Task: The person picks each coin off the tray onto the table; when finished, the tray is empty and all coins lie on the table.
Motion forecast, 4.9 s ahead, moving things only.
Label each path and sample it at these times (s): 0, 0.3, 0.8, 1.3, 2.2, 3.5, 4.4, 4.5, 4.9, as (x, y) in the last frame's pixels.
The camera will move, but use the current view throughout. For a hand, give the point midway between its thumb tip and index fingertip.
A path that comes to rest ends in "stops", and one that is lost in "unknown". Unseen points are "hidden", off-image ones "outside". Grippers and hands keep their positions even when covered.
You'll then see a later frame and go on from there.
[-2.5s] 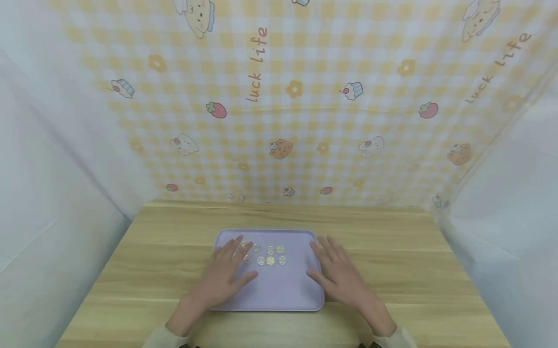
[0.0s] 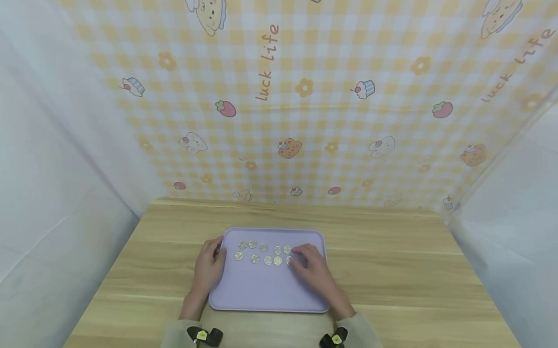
small metal coin: (289, 261) (289, 261) (290, 260) (290, 260) (292, 258) (301, 250) (333, 239) stops
right hand: (288, 259) (284, 262) (285, 261) (287, 263) (286, 260) (293, 252) (331, 240) stops

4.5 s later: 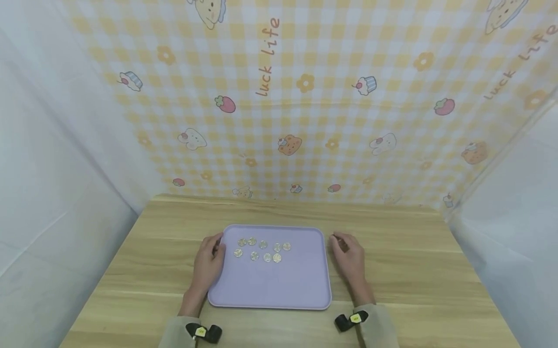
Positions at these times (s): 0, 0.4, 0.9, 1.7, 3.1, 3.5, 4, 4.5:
right hand: (330, 238) (331, 240) (330, 242) (333, 239) (294, 245) (281, 247) stops

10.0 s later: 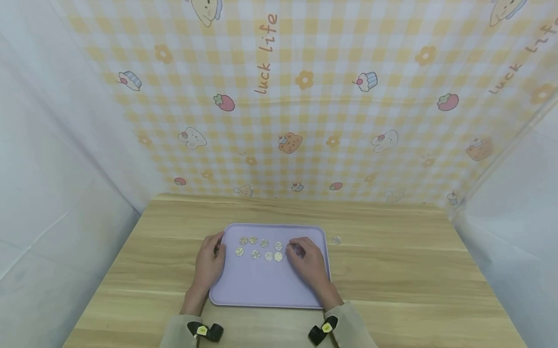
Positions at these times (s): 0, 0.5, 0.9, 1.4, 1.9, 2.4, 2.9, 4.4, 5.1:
small metal coin: (289, 244) (291, 242) (313, 234) (338, 231) (351, 233) (349, 236) stops
right hand: (285, 247) (288, 245) (309, 238) (335, 233) (348, 235) (347, 237) (347, 239) (345, 243) (346, 238)

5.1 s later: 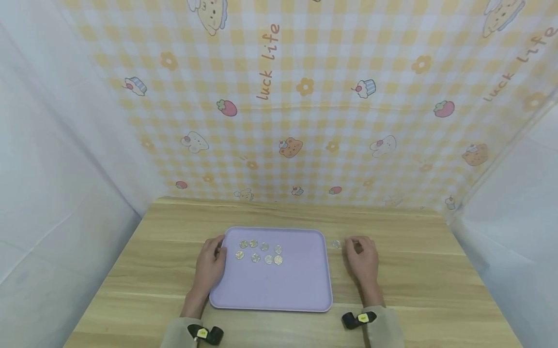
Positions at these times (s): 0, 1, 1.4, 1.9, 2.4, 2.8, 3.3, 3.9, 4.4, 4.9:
right hand: (346, 241) (313, 246) (303, 250) (287, 258) (274, 262) (271, 263) (274, 262) (275, 262) (276, 263) (272, 265)

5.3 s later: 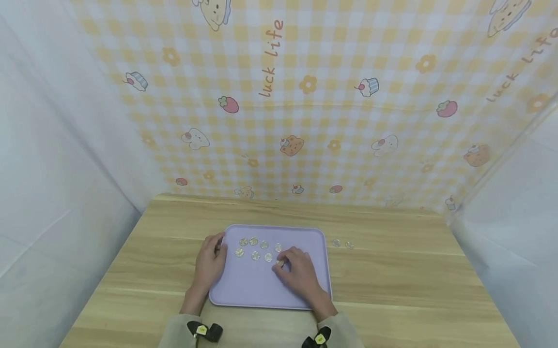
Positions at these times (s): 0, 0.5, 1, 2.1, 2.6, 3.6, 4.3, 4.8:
shiny gold coin: (282, 263) (281, 263) (280, 260) (280, 257) (280, 256) (314, 240) (339, 237) (356, 238)
right hand: (272, 266) (272, 266) (274, 264) (275, 260) (277, 259) (310, 243) (338, 239) (355, 240)

